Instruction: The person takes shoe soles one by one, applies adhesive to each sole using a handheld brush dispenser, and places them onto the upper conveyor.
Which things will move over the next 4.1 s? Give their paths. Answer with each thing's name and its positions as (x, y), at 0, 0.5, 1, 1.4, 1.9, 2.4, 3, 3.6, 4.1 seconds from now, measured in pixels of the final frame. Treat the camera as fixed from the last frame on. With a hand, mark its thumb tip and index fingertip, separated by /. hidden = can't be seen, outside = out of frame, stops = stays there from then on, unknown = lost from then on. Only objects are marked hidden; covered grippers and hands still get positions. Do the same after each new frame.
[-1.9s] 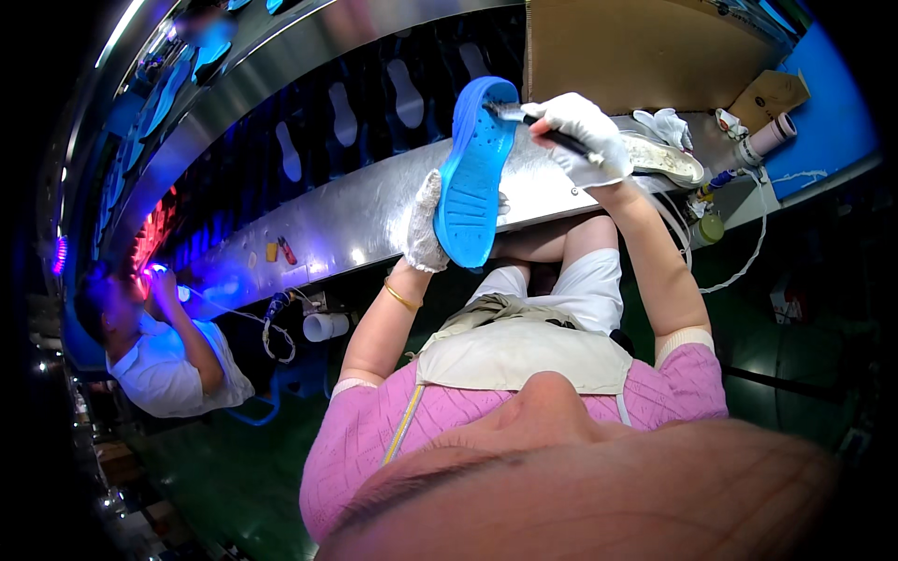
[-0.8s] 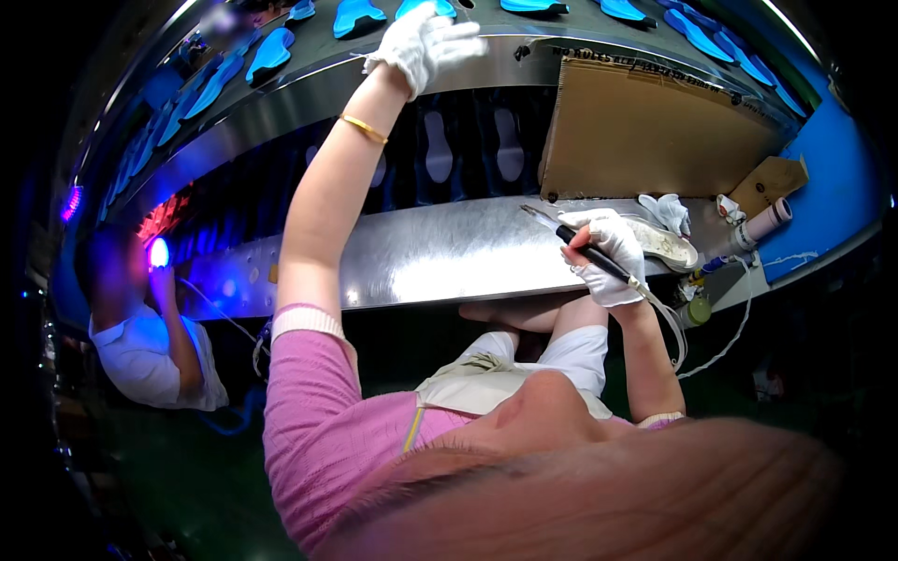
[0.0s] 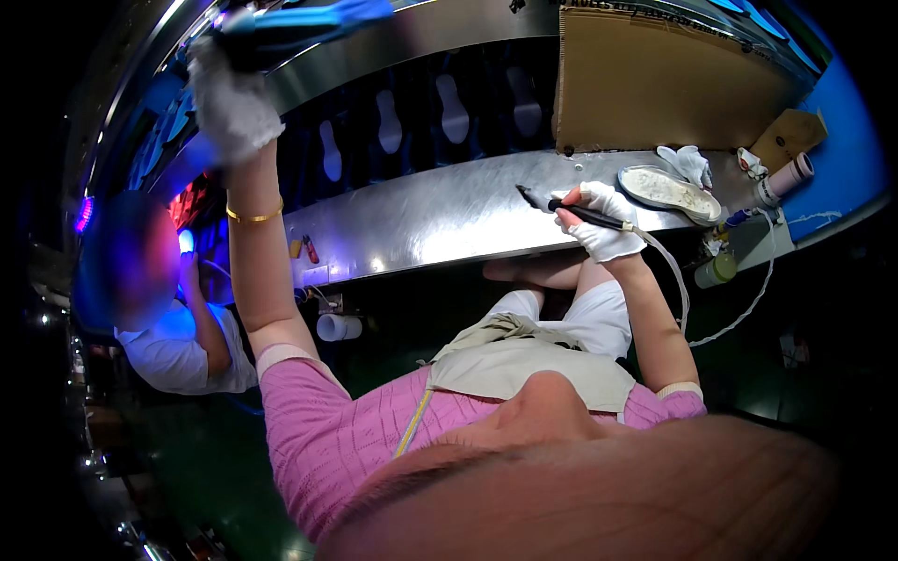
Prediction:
black adhesive brush with hose: (575, 210) (564, 229) (514, 240) (518, 261) (531, 280) (528, 250) (524, 250) (516, 231) (531, 216)
blue shoe sole: (302, 25) (470, 273) (498, 256) (482, 259) (490, 256) (434, 191) (435, 176) (484, 183) (481, 189)
left hand: (201, 56)/(236, 25) (411, 206)/(489, 206) (436, 215)/(491, 204) (422, 210)/(484, 205) (445, 233)/(505, 236) (383, 201)/(457, 161) (369, 202)/(468, 154) (477, 140)/(498, 161) (480, 147)/(491, 166)
right hand: (560, 216)/(567, 204) (547, 230)/(557, 218) (497, 241)/(505, 225) (499, 275)/(504, 257) (522, 286)/(528, 277) (513, 257)/(515, 249) (516, 261)/(516, 249) (514, 249)/(512, 243) (525, 232)/(524, 225)

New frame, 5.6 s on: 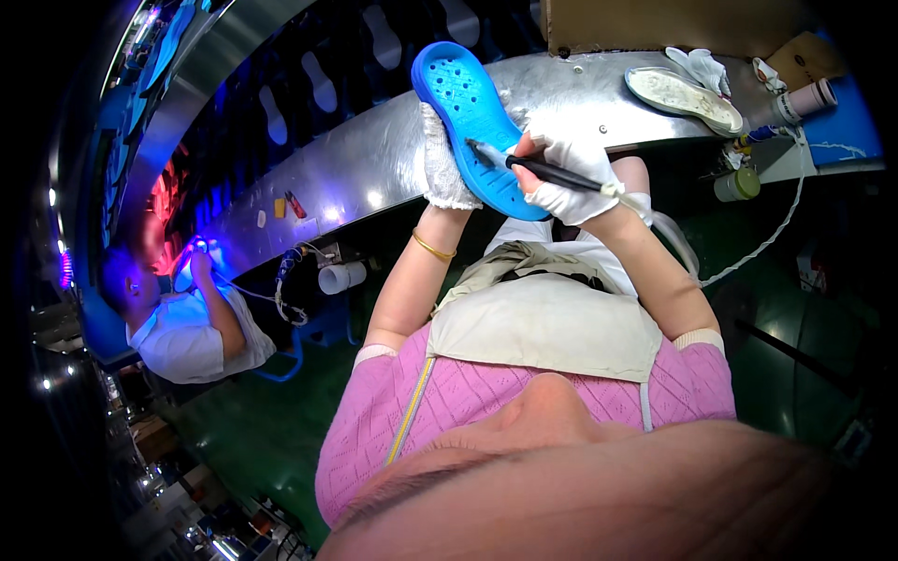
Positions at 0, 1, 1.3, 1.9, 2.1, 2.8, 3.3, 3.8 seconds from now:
black adhesive brush with hose: (539, 168) (518, 191) (528, 181) (518, 167) (505, 180) (537, 147) (524, 189) (533, 141)
blue shoe sole: (477, 132) (440, 79) (438, 83) (449, 79) (479, 84) (509, 107) (472, 90) (478, 103)
left hand: (418, 106)/(472, 90) (380, 122)/(452, 72) (377, 115)/(448, 71) (373, 82)/(450, 61) (410, 65)/(471, 70) (473, 75)/(501, 95) (414, 91)/(481, 81) (423, 109)/(478, 96)
right hand: (517, 187)/(517, 165) (506, 196)/(507, 188) (515, 197)/(517, 187) (511, 185)/(516, 167) (506, 186)/(501, 178) (534, 160)/(532, 149) (501, 205)/(502, 197) (512, 149)/(517, 138)

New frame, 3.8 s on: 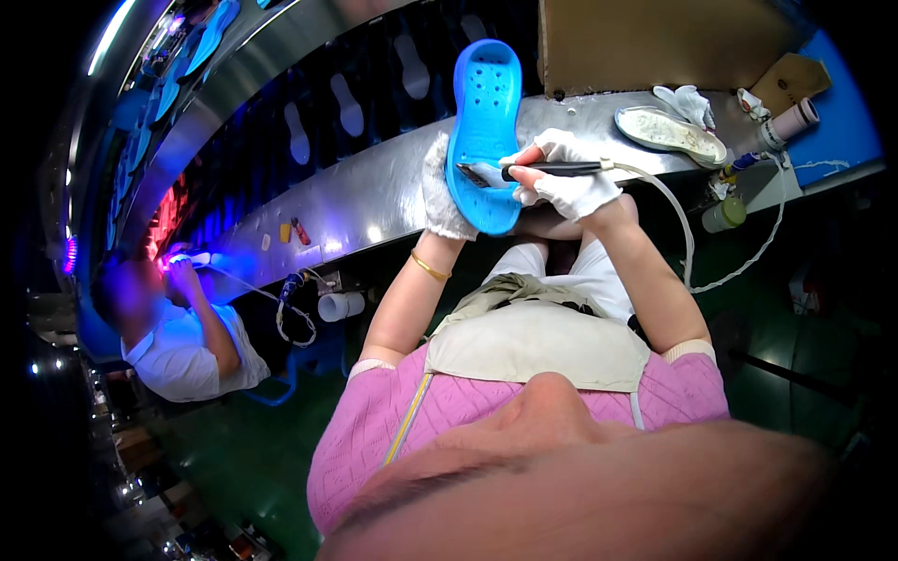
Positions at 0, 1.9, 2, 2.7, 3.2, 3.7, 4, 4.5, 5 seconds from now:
black adhesive brush with hose: (533, 170) (601, 139) (596, 140) (573, 165) (541, 174) (512, 197) (512, 228) (523, 248) (517, 206)
blue shoe sole: (485, 136) outside outside hidden hidden hidden hidden hidden hidden
blue shoe sole: hidden outside outside (337, 149) (479, 224) (482, 224) (475, 226) (475, 209) (403, 159)
left hand: (437, 138)/(486, 130) outside outside (209, 93)/(241, 100) (403, 175)/(473, 152) (418, 183)/(477, 166) (407, 179)/(477, 168) (422, 193)/(495, 187) (349, 180)/(428, 119)
right hand: (515, 176)/(519, 167) (577, 153)/(585, 138) (569, 155)/(576, 140) (557, 171)/(566, 161) (522, 180)/(530, 167) (497, 210)/(500, 190) (502, 240)/(501, 227) (517, 253)/(521, 243) (497, 217)/(499, 213)

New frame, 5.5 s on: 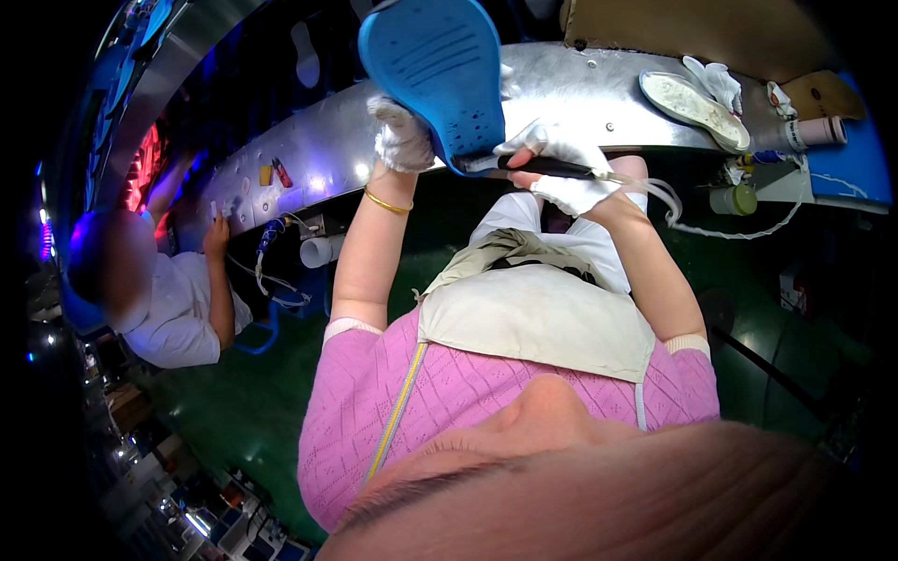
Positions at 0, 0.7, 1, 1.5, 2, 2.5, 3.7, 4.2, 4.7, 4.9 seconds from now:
black adhesive brush with hose: (530, 173) (524, 143) (536, 124) (569, 128) (563, 147) (534, 188) (538, 174) (534, 191) (522, 168) (529, 173)
blue shoe sole: (441, 81) (480, 89) (474, 93) (453, 114) (503, 140) (485, 117) (461, 63) (453, 57) (504, 66) (516, 81)
left hand: (364, 116)/(469, 55) (475, 37)/(498, 61) (471, 42)/(489, 64) (410, 81)/(464, 83) (451, 103)/(505, 96) (436, 91)/(490, 82) (394, 99)/(468, 66) (387, 67)/(462, 41) (430, 47)/(489, 57) (455, 47)/(501, 66)
right hand: (519, 176)/(522, 162) (523, 162)/(520, 150) (531, 146)/(528, 131) (546, 134)/(557, 115) (536, 149)/(546, 132) (519, 188)/(520, 176) (523, 182)/(522, 169) (520, 199)/(522, 191) (521, 178)/(516, 170) (523, 190)/(518, 179)

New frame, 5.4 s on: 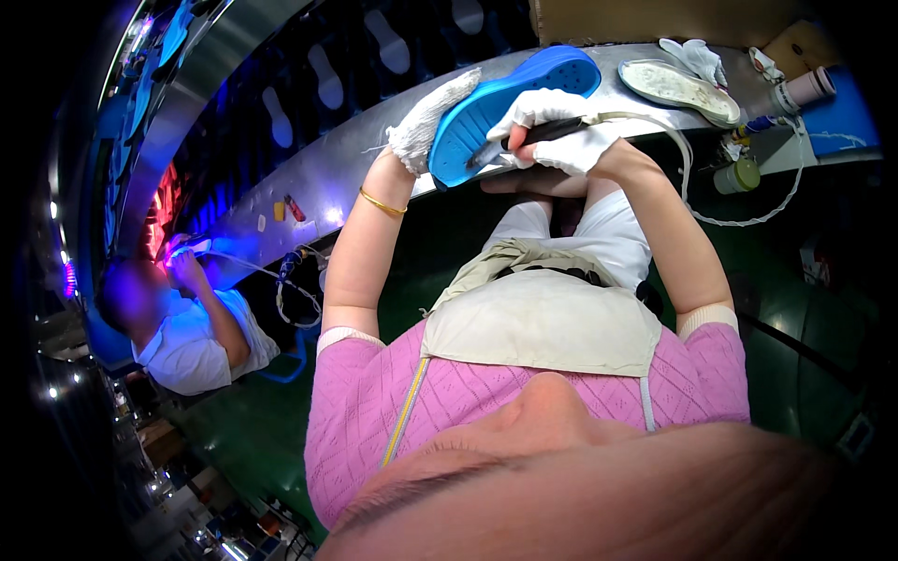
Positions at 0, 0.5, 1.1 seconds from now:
black adhesive brush with hose: (530, 136) (576, 81) (593, 82)
left hand: (463, 77)/(489, 87) (453, 91)/(517, 98) (436, 114)/(503, 111)
right hand: (524, 161)/(521, 147) (561, 87)/(563, 81) (574, 103)/(575, 92)

